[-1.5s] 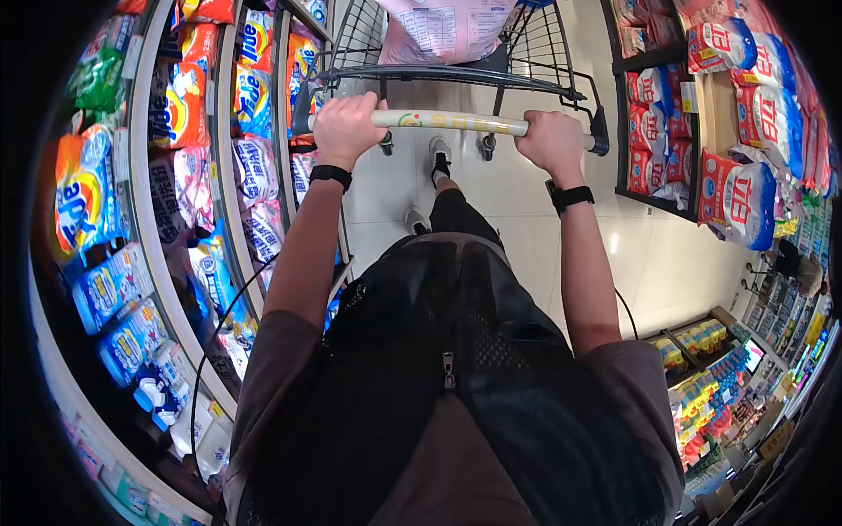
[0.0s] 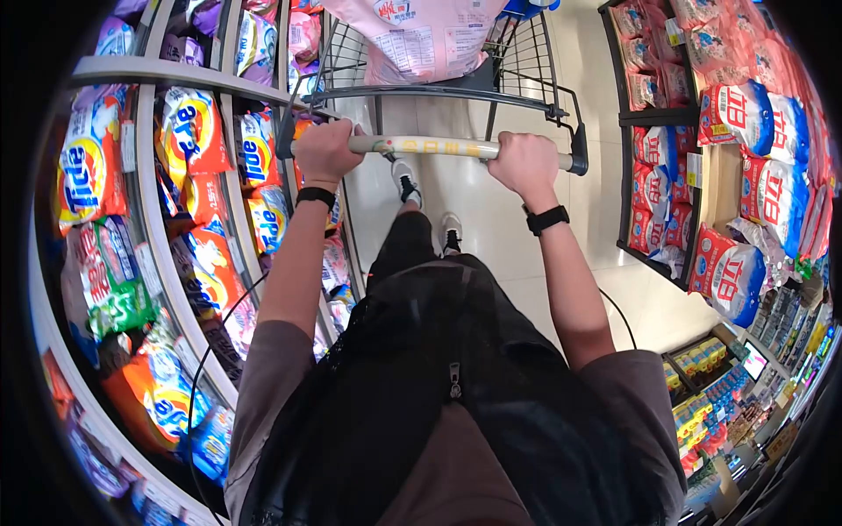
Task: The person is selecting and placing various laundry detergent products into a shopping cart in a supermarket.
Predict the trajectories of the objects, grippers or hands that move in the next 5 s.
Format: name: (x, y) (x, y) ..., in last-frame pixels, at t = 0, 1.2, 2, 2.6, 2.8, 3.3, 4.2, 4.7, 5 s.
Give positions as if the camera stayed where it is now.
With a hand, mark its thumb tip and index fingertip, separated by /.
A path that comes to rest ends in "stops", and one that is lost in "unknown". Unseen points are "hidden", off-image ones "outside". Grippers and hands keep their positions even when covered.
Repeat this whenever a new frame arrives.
wire shopping cart: (434, 63) outside outside hidden hidden hidden hidden hidden hidden
left hand: (360, 126)/(346, 136) (334, 8)/(322, 16) outside outside outside unknown
right hand: (503, 152)/(505, 150) (472, 23)/(477, 21) outside outside outside unknown

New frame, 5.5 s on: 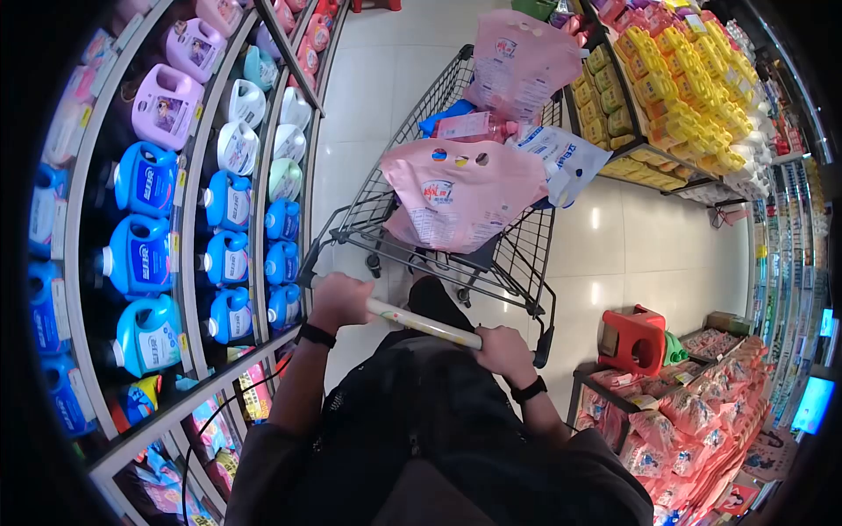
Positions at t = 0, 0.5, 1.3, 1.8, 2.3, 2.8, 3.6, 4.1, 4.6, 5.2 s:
wire shopping cart: (463, 200) (462, 143) (473, 92) (479, 70) (474, 47) (477, 37) (481, 28) (485, 23) (506, 31) (525, 20)
left hand: (374, 307)/(361, 295) (364, 166)/(349, 156) (359, 39)/(351, 33) outside outside outside outside outside outside outside
right hand: (475, 342)/(481, 339) (442, 225)/(453, 227) (393, 66)/(404, 78) (375, 20)/(388, 31) outside outside outside outside outside outside

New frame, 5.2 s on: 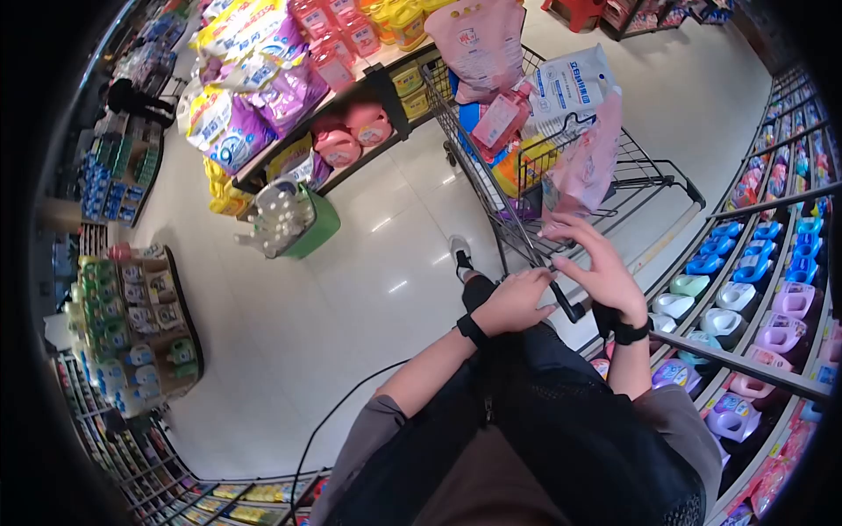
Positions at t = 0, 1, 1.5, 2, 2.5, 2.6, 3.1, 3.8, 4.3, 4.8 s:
wire shopping cart: (546, 158) (537, 135) (537, 135) (536, 125) (538, 123) (537, 122) (533, 118) (533, 109) stops
pink pump bottle: (500, 122) (524, 134) (517, 125) (512, 108) (514, 101) (510, 102) (494, 70) (376, 31) (369, 32) (371, 13)
left hand: (548, 306)/(551, 273) (327, 90)/(323, 93) (399, 42)/(399, 46) (460, 26)/(464, 29) (456, 34)/(458, 36) (455, 34)/(456, 36) (457, 30)/(459, 32) outside outside outside
right hand: (560, 253)/(557, 229) (508, 89)/(542, 104) (493, 73)/(532, 86) (508, 53)/(524, 54) (511, 52)/(522, 52) (507, 53)/(522, 56) (487, 20)/(508, 22) (377, 1)/outside (366, 18)/(386, 11) (377, 14)/(387, 10)

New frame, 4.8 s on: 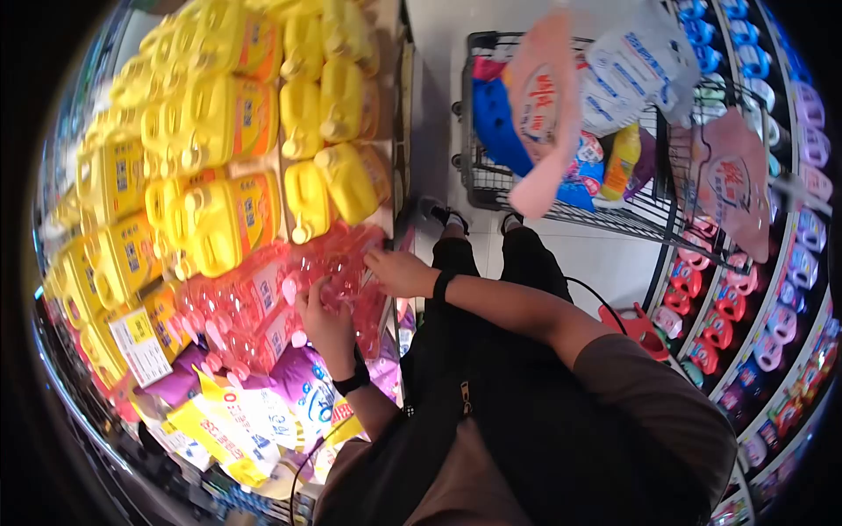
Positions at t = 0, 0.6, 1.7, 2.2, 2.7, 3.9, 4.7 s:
wire shopping cart: (599, 147) (599, 147) (605, 93) (588, 49) (597, 20) outside outside
yellow detergent jug: (621, 160) (621, 160) (621, 160) (621, 160) (621, 160) (582, 21) (617, 0)
left hand: (339, 299)/(328, 276) (544, 202)/(530, 195) (560, 112)/(526, 89) (536, 106)/(511, 74) (472, 98)/(442, 86) outside outside
right hand: (377, 284)/(371, 261) (738, 276)/(733, 260) (746, 210)/(743, 215) (728, 187)/(730, 200) (741, 144)/(753, 153) outside outside

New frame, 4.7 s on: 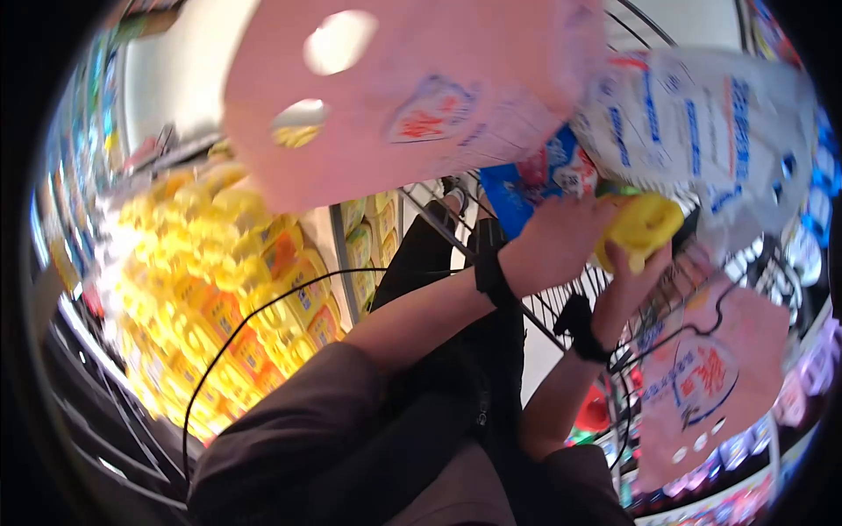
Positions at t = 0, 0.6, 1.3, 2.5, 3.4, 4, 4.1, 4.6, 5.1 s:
wire shopping cart: (605, 224) (605, 224) (605, 224) (605, 224) (629, 212) (682, 120) (686, 109) (696, 38) outside
yellow detergent jug: (637, 229) (337, 374) (284, 350) (246, 365) hidden hidden hidden hidden hidden
left hand: (585, 250)/(605, 203) (417, 396)/(356, 307) (301, 347)/(280, 343) (310, 356)/(265, 346) (540, 285)/(539, 274) (622, 191)/(613, 180) (627, 160)/(618, 148) (645, 4)/outside unknown
right hand: (612, 242)/(661, 220) (412, 437)/(420, 414) (311, 342)/(287, 342) (468, 452)/(460, 439) (693, 431)/(684, 431) (770, 383)/(759, 382) (775, 377)/(764, 375) (801, 345)/(786, 351) unknown

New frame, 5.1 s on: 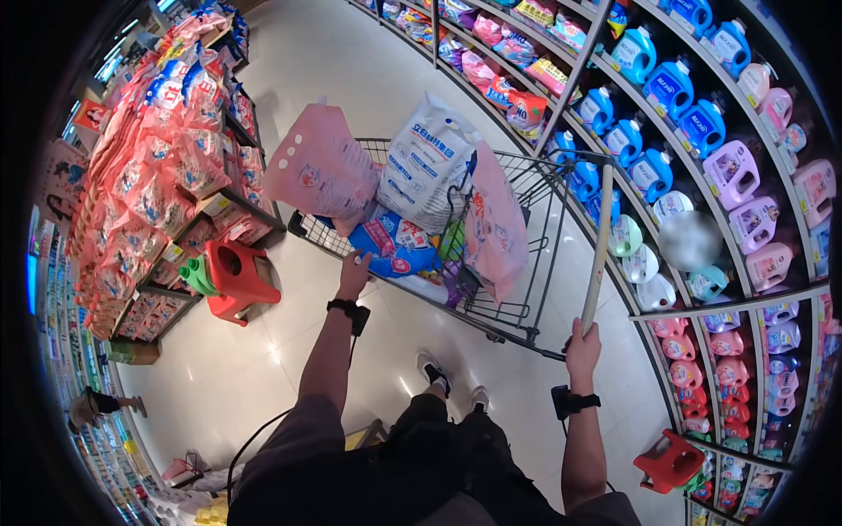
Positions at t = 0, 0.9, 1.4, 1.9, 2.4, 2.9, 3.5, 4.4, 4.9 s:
wire shopping cart: (434, 239) (410, 157) (406, 115) (403, 88) (390, 62) (386, 43) (385, 27) (370, 16) (364, 5)
left hand: (370, 248)/(364, 247) (415, 255)/(382, 247) (411, 176)/(394, 182) (372, 115)/(363, 117) (348, 63)/(343, 66) (354, 35)/(349, 38) (351, 14)/(345, 16) (326, 3)/(322, 3) (321, 1)/outside
right hand: (576, 315)/(576, 329) (527, 166)/(516, 156) (500, 139)/(501, 131) (465, 87)/(464, 83) (428, 49)/(429, 45) (425, 22)/(425, 19) (410, 3)/(411, 1) outside outside

